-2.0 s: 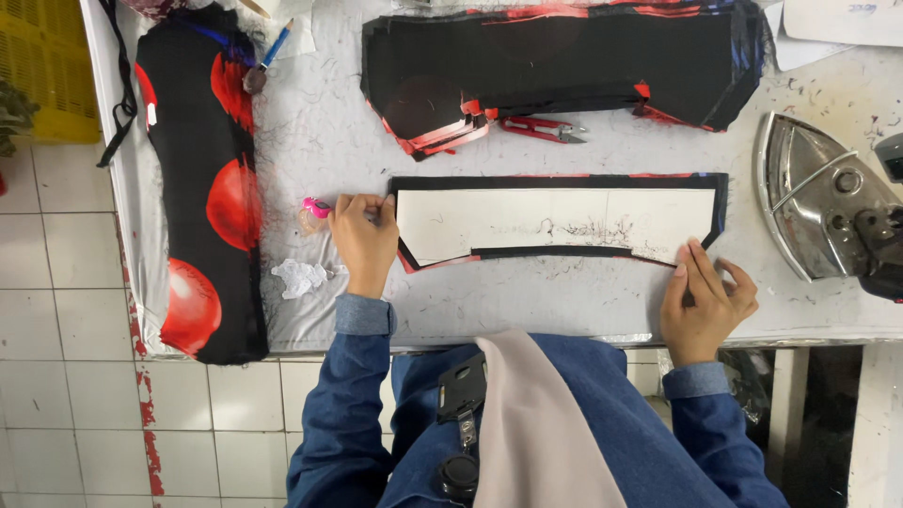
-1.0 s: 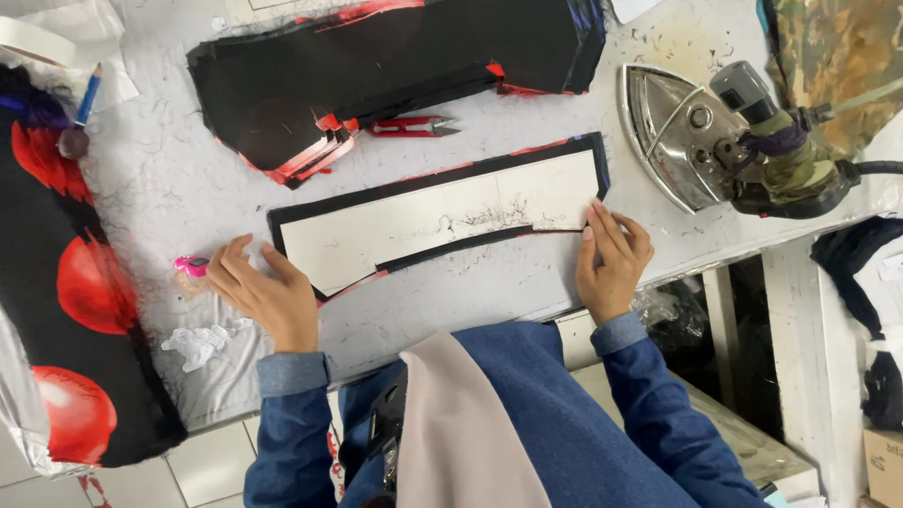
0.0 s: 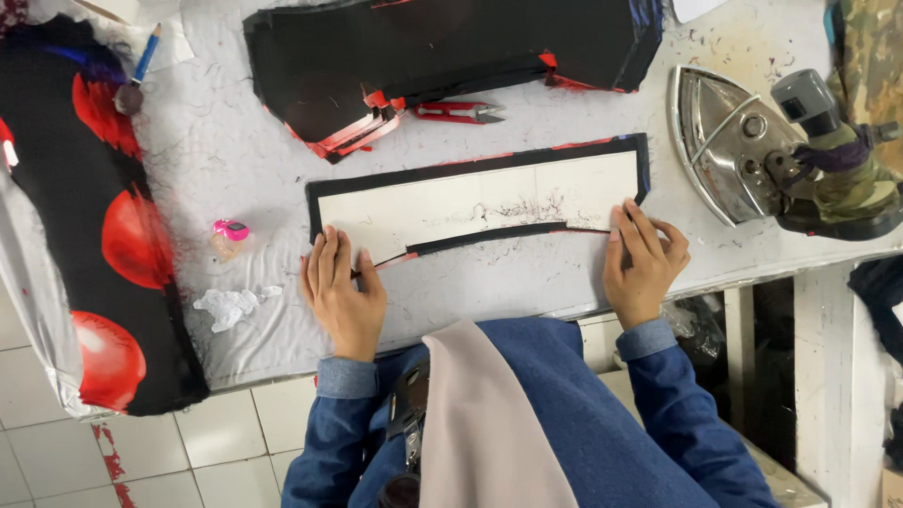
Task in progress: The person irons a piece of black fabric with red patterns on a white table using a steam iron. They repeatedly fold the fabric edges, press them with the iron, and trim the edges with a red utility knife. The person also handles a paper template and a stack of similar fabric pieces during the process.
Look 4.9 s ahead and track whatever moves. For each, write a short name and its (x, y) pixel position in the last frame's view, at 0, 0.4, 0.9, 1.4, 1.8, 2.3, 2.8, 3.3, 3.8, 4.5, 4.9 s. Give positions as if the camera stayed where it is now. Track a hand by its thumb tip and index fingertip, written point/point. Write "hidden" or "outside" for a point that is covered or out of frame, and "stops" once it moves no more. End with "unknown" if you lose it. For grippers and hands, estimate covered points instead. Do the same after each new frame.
red thread snips: (459, 111) (459, 111) (463, 134) (624, 259) (610, 268) (591, 257) (585, 258) (589, 256) stops
left hand: (359, 250)/(344, 235) (303, 189)/(300, 183) (315, 191)/(309, 192) (320, 191)/(307, 173) (411, 241)/(410, 220) (399, 267)/(385, 241) (399, 266)/(377, 242) (378, 264)/(374, 246) (463, 371)/(488, 352) (407, 304)/(411, 335) (46, 410)/outside
right hand: (618, 229)/(616, 211) (533, 160)/(523, 146) (461, 138)/(453, 122) (621, 258)/(627, 256) (612, 274)/(616, 263) (600, 257)/(594, 229) (592, 254)/(586, 230) (592, 255)/(585, 231) (596, 259)/(583, 232) (598, 258)/(585, 233) (596, 249)/(587, 229)

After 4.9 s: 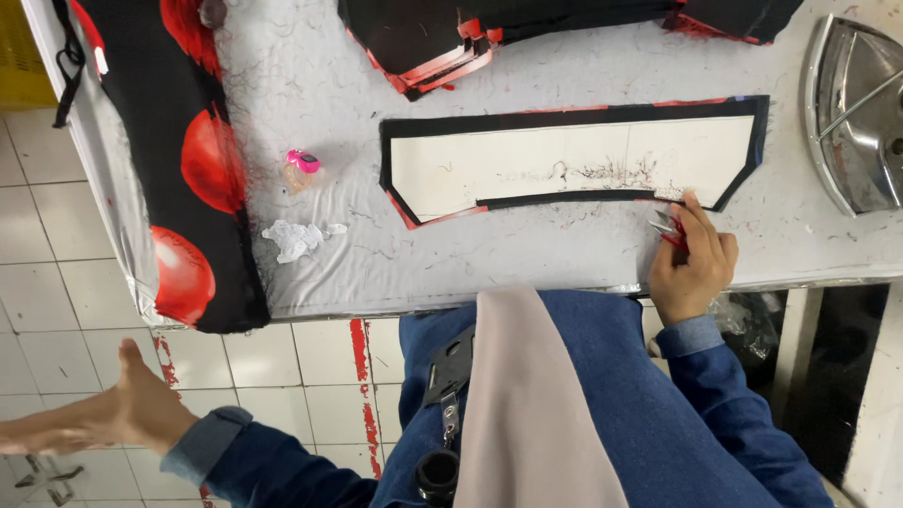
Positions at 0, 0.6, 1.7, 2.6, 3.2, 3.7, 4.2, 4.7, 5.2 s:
red thread snips: (674, 236) (677, 239) (673, 232) (752, 256) (657, 241) (646, 225) (650, 222) (604, 257) (476, 245)
left hand: (123, 325)/(1, 422) (391, 164)/(371, 151) (433, 186)/(414, 157) (441, 150)/(429, 131) (630, 235)/(646, 187) (629, 235)/(651, 189) (633, 234)/(655, 190) (539, 216)/(555, 191) (465, 225)/(465, 196)
right hand: (679, 232)/(672, 209) (680, 230)/(681, 204) (676, 228)/(680, 199) (739, 236)/(724, 226) (669, 223)/(629, 252) (659, 212)/(627, 247) (656, 214)/(631, 247) (609, 239)/(576, 261) (485, 229)/(466, 269)

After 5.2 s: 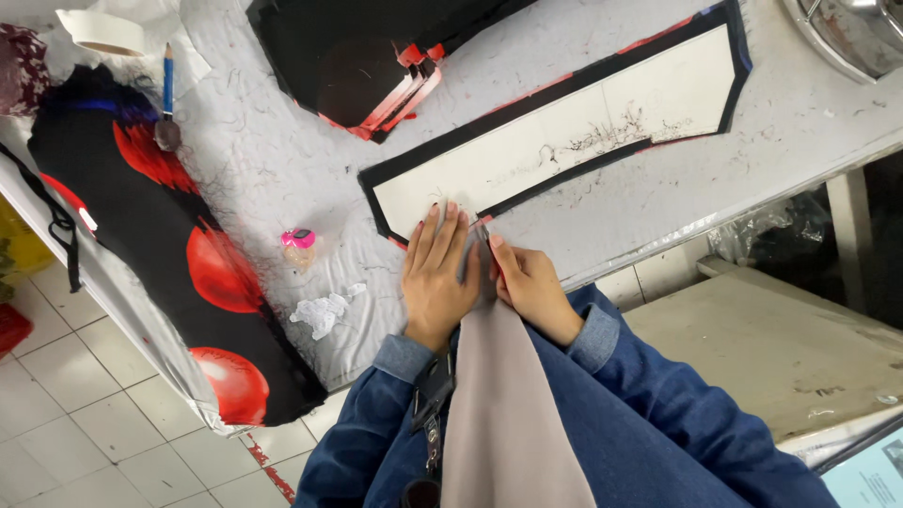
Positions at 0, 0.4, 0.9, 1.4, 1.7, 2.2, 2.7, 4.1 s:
black fabric piece with red edges: (556, 133) (556, 133) (556, 133) (556, 133) (556, 133) (556, 133) (556, 133) (538, 155)
red thread snips: (492, 257) (488, 252) (487, 252) (486, 246) (490, 248) (542, 99) stops
steam iron with camouflage-wrapped handle: (858, 25) (858, 25) (858, 25) (858, 25) (858, 25) (858, 25) (858, 25) (784, 149)
left hand: (474, 241)/(465, 215) (472, 241)/(463, 216) (470, 242)/(463, 216) (472, 243)/(464, 217) (474, 242)/(467, 218) (477, 238)/(484, 215) (629, 182)/(610, 148) (628, 148)/(615, 159)
right hand: (495, 237)/(491, 280) (486, 238)/(485, 280) (485, 236)/(486, 279) (486, 236)/(488, 276) (492, 234)/(495, 275) (640, 143)/(627, 121) (650, 140)/(645, 141) (790, 198)/(761, 156)

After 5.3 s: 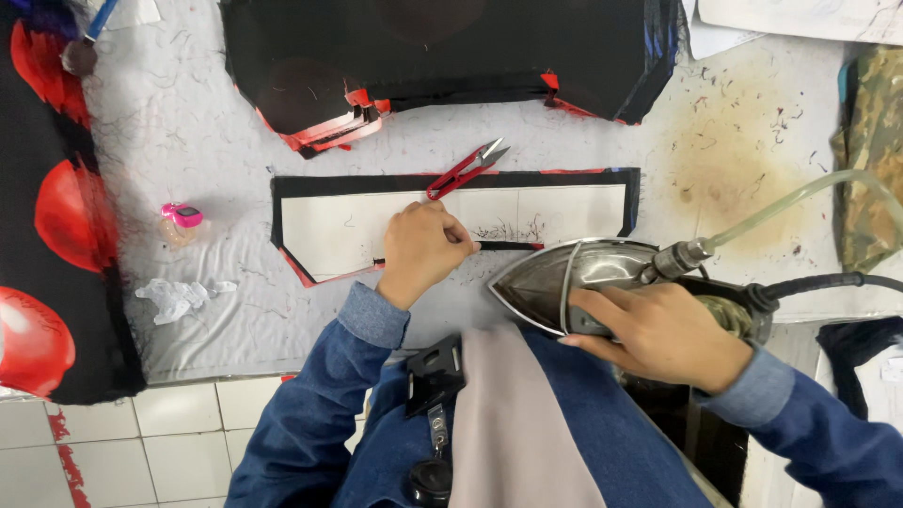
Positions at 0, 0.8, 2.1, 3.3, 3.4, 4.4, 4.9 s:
steam iron with camouflage-wrapped handle: (614, 296) (591, 272) (497, 295) (626, 276) (688, 247) (754, 203) (754, 203)
left hand: (474, 245)/(467, 248) (430, 248)/(426, 251) (386, 246)/(373, 242) (377, 251)/(333, 217) (378, 246)/(337, 215) (441, 247)/(411, 194) (392, 219)/(388, 190)
right hand: (572, 339)/(574, 298) (545, 287)/(559, 254) (456, 327)/(462, 285) (596, 277)/(605, 249) (685, 206)/(707, 190) (727, 142)/(735, 111) (492, 200)/(481, 189)

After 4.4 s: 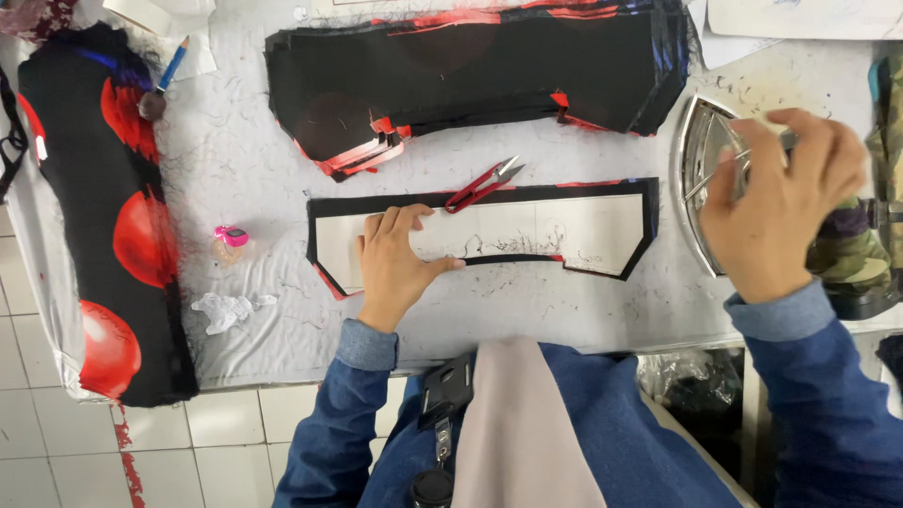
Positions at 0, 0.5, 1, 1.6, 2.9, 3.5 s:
white paper template: (483, 230) (483, 230) (498, 214) (497, 294) stops
black fabric piece with red edges: (483, 226) (483, 226) (479, 242) (480, 221) (483, 71) (483, 71)
left hand: (460, 268)/(430, 218) (413, 242)/(409, 216) (351, 303)/(330, 279) (357, 242)/(308, 233) (173, 326)/(140, 317) (133, 331)/(145, 334)
right hand: (736, 158)/(739, 128) (505, 222)/(495, 212) (469, 221)/(481, 205) (531, 250)/(529, 207) (343, 233)/(328, 222) (239, 242)/(235, 214)

